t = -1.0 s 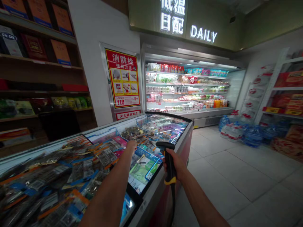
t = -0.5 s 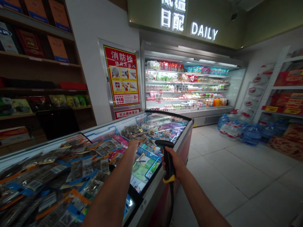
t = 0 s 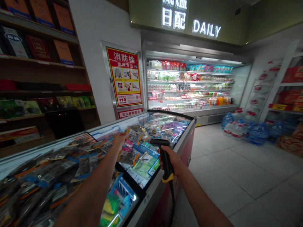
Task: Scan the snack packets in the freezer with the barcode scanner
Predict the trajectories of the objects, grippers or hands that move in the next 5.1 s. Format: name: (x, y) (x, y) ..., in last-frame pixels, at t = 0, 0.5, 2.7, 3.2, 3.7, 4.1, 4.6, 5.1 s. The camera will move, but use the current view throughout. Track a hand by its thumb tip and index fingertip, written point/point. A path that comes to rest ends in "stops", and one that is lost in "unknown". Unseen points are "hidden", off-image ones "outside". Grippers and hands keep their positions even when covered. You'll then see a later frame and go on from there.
black and yellow barcode scanner: (164, 158) (159, 162) (172, 157) (166, 157) (164, 159) (167, 157) (173, 155) (175, 156)
orange-edged dark snack packet: (133, 136) (127, 140) (104, 150) (104, 150) (104, 150) hidden hidden hidden
orange-edged dark snack packet: hidden hidden (147, 142) (140, 142) (133, 142) (126, 142) (117, 145) (111, 147)
left hand: (127, 137)/(127, 136) (123, 136)/(121, 134) (146, 150)/(144, 141) unknown
right hand: (162, 146)/(159, 152) (156, 150)/(154, 156) (170, 146)/(166, 152) (164, 146)/(161, 152) (161, 147)/(158, 153) (165, 146)/(162, 151) (171, 144)/(168, 149) (173, 144)/(170, 149)

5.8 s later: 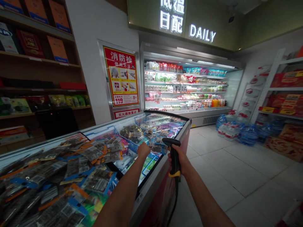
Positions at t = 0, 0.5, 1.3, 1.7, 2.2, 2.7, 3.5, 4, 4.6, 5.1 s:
black and yellow barcode scanner: (174, 156) (164, 161) (158, 156) (157, 152) (167, 153) (163, 154) (159, 160) (163, 158) (176, 153) (179, 155)
blue-edged dark snack packet: (156, 148) (135, 135) (115, 145) (113, 145) (103, 150) (103, 150) hidden hidden hidden hidden
orange-edged dark snack packet: hidden hidden hidden hidden hidden (135, 143) (133, 140) (120, 141) (116, 147) (116, 147)
left hand: (152, 149)/(147, 145) (128, 133)/(129, 133) (112, 135)/(114, 136) (105, 133)/(105, 129) (141, 140)/(140, 135) (136, 141)/(131, 139) (130, 143)/(132, 134) (115, 142)/(119, 134) (138, 145)/(139, 138) (163, 146)/(156, 141)
right hand: (172, 144)/(169, 149) (161, 149)/(157, 155) (156, 145)/(153, 151) (154, 143)/(152, 148) (164, 142)/(162, 148) (161, 143)/(158, 148) (156, 148)/(153, 154) (160, 146)/(157, 152) (174, 143)/(172, 148) (177, 144)/(174, 149)

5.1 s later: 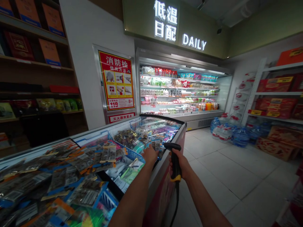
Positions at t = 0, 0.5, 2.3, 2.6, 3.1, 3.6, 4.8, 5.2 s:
black and yellow barcode scanner: (175, 160) (170, 162) (159, 156) (169, 156) (174, 159) (159, 163) (153, 156) (166, 153)
blue-edged dark snack packet: (155, 147) (148, 145) (63, 178) (63, 178) (63, 178) (63, 178) hidden hidden
blue-edged dark snack packet: hidden (157, 153) (157, 153) (157, 153) (157, 151) (134, 143) (108, 154) (111, 155)
left hand: (159, 151)/(152, 146) (142, 144)/(141, 144) unknown
right hand: (172, 149)/(170, 154) (168, 149)/(166, 154) (157, 146)/(155, 151) (168, 146)/(165, 150) (172, 148)/(170, 153) (157, 151)/(154, 157) (152, 146)/(149, 151) (164, 144)/(161, 148)

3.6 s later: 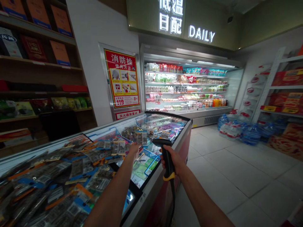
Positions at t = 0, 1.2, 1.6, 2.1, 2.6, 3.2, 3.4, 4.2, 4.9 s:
black and yellow barcode scanner: (166, 157) (161, 150) (172, 148) (177, 150) (172, 152) (152, 160) (150, 161) (160, 154) (169, 148)
blue-edged dark snack packet: (142, 138) (118, 148) (121, 149) (121, 149) (121, 149) hidden hidden hidden hidden
clear dark snack packet: hidden hidden (160, 147) (160, 147) (149, 144) (129, 140) (126, 141) (118, 145) (113, 153)
left hand: (143, 145)/(141, 142) (103, 146)/(102, 142) (137, 138)/(137, 133) (157, 144)/(156, 141) (149, 149)/(143, 143) (125, 136)/(125, 132) (121, 136)/(122, 132) (114, 137)/(114, 133) (141, 134)/(143, 130)
right hand: (164, 146)/(161, 151) (159, 141)/(157, 145) (170, 139)/(168, 143) (175, 140)/(172, 144) (170, 141)/(167, 146) (148, 149)/(147, 155) (144, 150)/(144, 157) (156, 144)/(154, 149) (167, 139)/(165, 143)

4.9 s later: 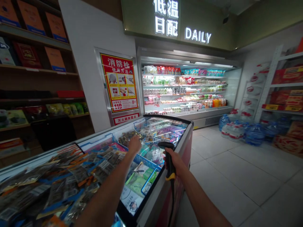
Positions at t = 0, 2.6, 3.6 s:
black and yellow barcode scanner: (169, 159) (154, 172) (163, 162)
left hand: (138, 142)/(140, 137) (120, 146)/(121, 143) unknown
right hand: (166, 148)/(164, 153) (150, 160)/(147, 166) (160, 151)/(157, 156)

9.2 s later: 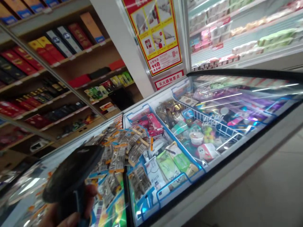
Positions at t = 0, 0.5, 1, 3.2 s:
black and yellow barcode scanner: hidden (45, 211) (61, 211) (90, 205)

